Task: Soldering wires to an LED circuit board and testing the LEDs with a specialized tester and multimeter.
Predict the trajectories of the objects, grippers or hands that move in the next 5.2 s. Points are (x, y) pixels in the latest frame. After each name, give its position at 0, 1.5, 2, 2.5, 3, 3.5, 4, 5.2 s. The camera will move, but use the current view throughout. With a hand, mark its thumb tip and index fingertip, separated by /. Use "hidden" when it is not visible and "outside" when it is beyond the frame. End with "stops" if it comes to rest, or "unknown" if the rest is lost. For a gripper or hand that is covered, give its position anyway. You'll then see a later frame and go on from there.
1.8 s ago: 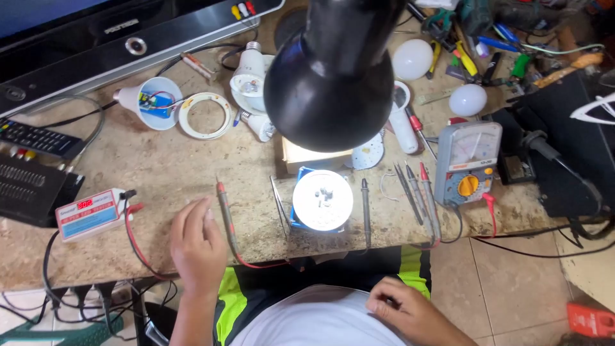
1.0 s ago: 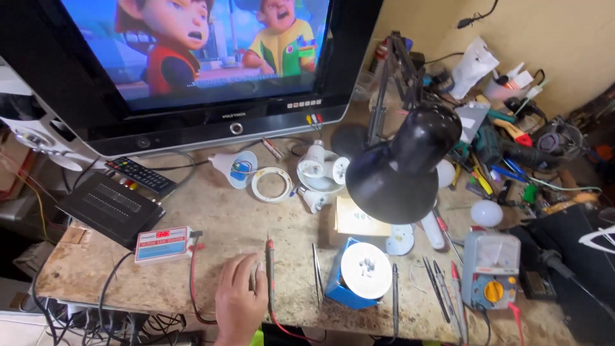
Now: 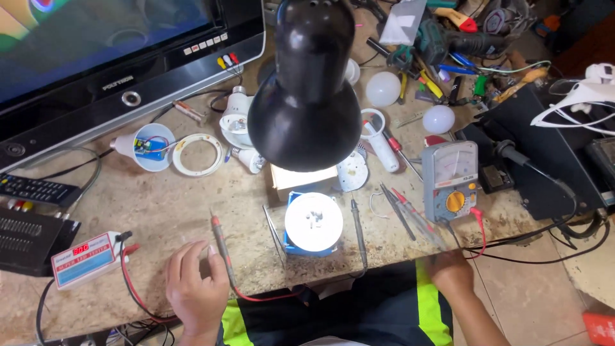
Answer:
white LED bulb in blue box: (313, 223) (299, 227) (287, 228) stops
black test probe: (359, 234) (359, 234) (359, 234) (354, 225) (357, 227) (358, 226) (358, 226) (370, 224)
right hand: (426, 253)/(438, 256) (304, 268)/(316, 206) (309, 264)/(311, 227) (350, 229)/(353, 217) (355, 229)/(355, 219) (354, 230)/(354, 221) (347, 236)/(353, 221) (366, 230)/(357, 221)

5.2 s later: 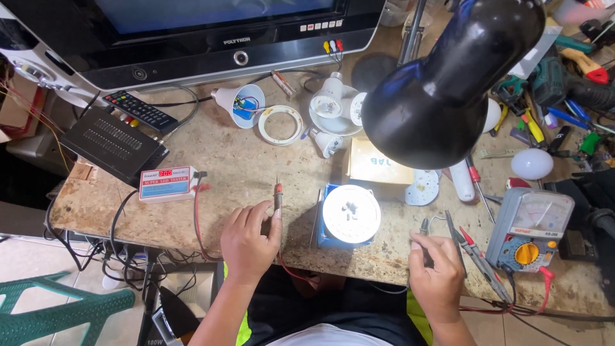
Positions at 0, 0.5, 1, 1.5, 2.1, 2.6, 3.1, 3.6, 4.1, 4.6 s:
white LED bulb in blue box: (350, 215) (350, 215) (348, 216) (312, 187) (315, 163) (315, 164) (315, 164) (316, 161) (318, 162) (311, 173)
black test probe: (425, 242) (422, 245) (422, 245) (423, 245) (434, 241) (420, 251) (414, 246) (398, 247) stops
left hand: (275, 211)/(271, 204) (278, 209)/(274, 205) (345, 257)/(312, 175) (317, 223)/(275, 150) (322, 208)/(272, 146) (231, 200)/(236, 190) (295, 198)/(259, 169) (337, 189)/(291, 124) (334, 192)/(298, 133) (329, 187)/(291, 135)
right hand: (418, 246)/(411, 235) (414, 245)/(411, 234) (414, 246)/(411, 235) (415, 245)/(411, 235) (428, 246)/(422, 234) (434, 254)/(428, 233) (426, 248)/(419, 226) (418, 246)/(404, 226) (420, 245)/(405, 226) (591, 289)/(604, 279)

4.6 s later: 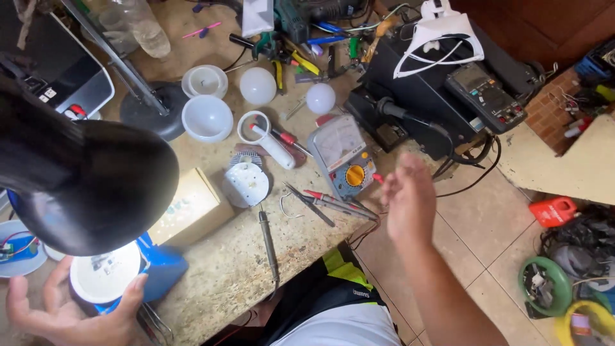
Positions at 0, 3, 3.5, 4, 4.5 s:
white LED bulb in blue box: (115, 272) (187, 284) (198, 287) (200, 284) (203, 282)
soldering iron: (397, 112) (524, 185) (385, 194) (306, 224) (301, 222)
left hand: (144, 268)/(16, 284) (214, 307)/(164, 284) (224, 312)/(114, 306) (224, 309)/(120, 301) (221, 307)/(127, 289)
right hand: (397, 170)/(401, 155) (532, 167)/(538, 157) (394, 226)/(392, 193) (300, 234)/(300, 228) (293, 241)/(289, 222)

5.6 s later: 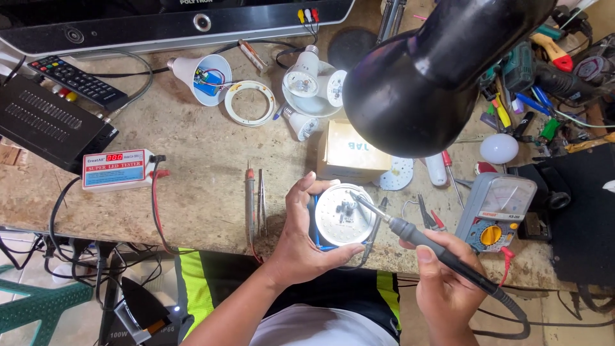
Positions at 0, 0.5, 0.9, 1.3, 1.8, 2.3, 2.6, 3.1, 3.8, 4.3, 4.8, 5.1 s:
white LED bulb in blue box: (344, 216) (343, 216) (342, 216) (343, 216) (342, 215) (343, 215) (342, 216) (342, 216) (364, 232) (375, 233) stops
soldering iron: (423, 241) (423, 243) (423, 239) (423, 238) (425, 233) (426, 232) (425, 232) (427, 231) (438, 286) (433, 283) stops
left hand: (356, 249)/(312, 177) (356, 248)/(312, 177) (355, 249)/(313, 177) (357, 250)/(313, 178) (356, 249)/(316, 178) (356, 249)/(313, 172) (356, 249)/(312, 170) (357, 249)/(312, 171) (395, 250)/(352, 211) (400, 249)/(366, 212) stops
right hand: (422, 247)/(425, 235) (419, 248)/(422, 234) (421, 246)/(422, 231) (422, 245)/(424, 231) (426, 240)/(426, 225) (427, 240)/(428, 225) (427, 238)/(428, 225) (427, 237)/(429, 222) (437, 309)/(453, 287) (432, 297)/(444, 283) (432, 294)/(442, 283) (428, 294)/(439, 283)

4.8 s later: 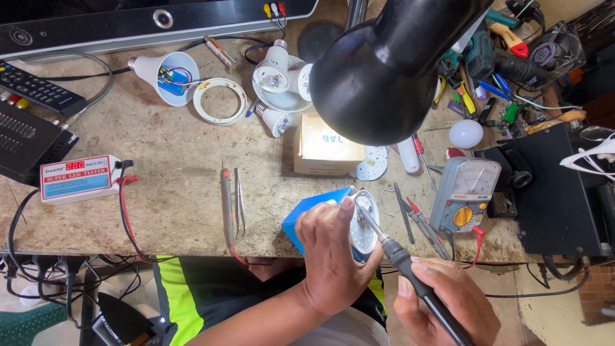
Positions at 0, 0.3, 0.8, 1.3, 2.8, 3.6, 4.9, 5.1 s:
soldering iron: (407, 267) (406, 269) (405, 267) (402, 264) (395, 272) (391, 277) (399, 274) (408, 267)
left hand: (379, 239)/(346, 203) (379, 241)/(343, 201) (378, 239)/(344, 200) (376, 240)/(342, 198) (373, 241)/(336, 201) stops
right hand: (408, 278)/(417, 267) (405, 278)/(414, 267) (405, 278)/(413, 267) (400, 275)/(409, 264) (394, 279)/(398, 268) (387, 285)/(393, 273) (397, 280)/(401, 267) (402, 280)/(408, 260)

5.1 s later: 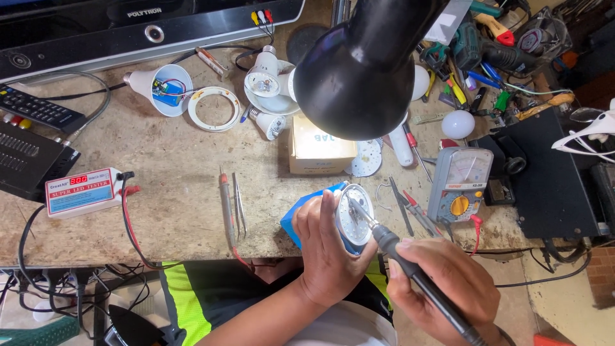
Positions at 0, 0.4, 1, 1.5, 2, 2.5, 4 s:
white LED bulb in blue box: (347, 216) (345, 215) (344, 216) (324, 210) (318, 212) stops
soldering iron: (400, 255) (381, 265) (382, 264) (422, 221) (394, 216) stops
left hand: (375, 232)/(326, 198) (370, 227)/(327, 196) (370, 230)/(326, 196) (348, 235)/(273, 175) (339, 237)/(267, 176) stops
right hand: (394, 268)/(399, 248) (372, 273)/(380, 261) (377, 275)/(384, 263) (423, 229)/(425, 214) (394, 224)/(394, 211) (393, 224)/(391, 210) (392, 218)/(390, 205)

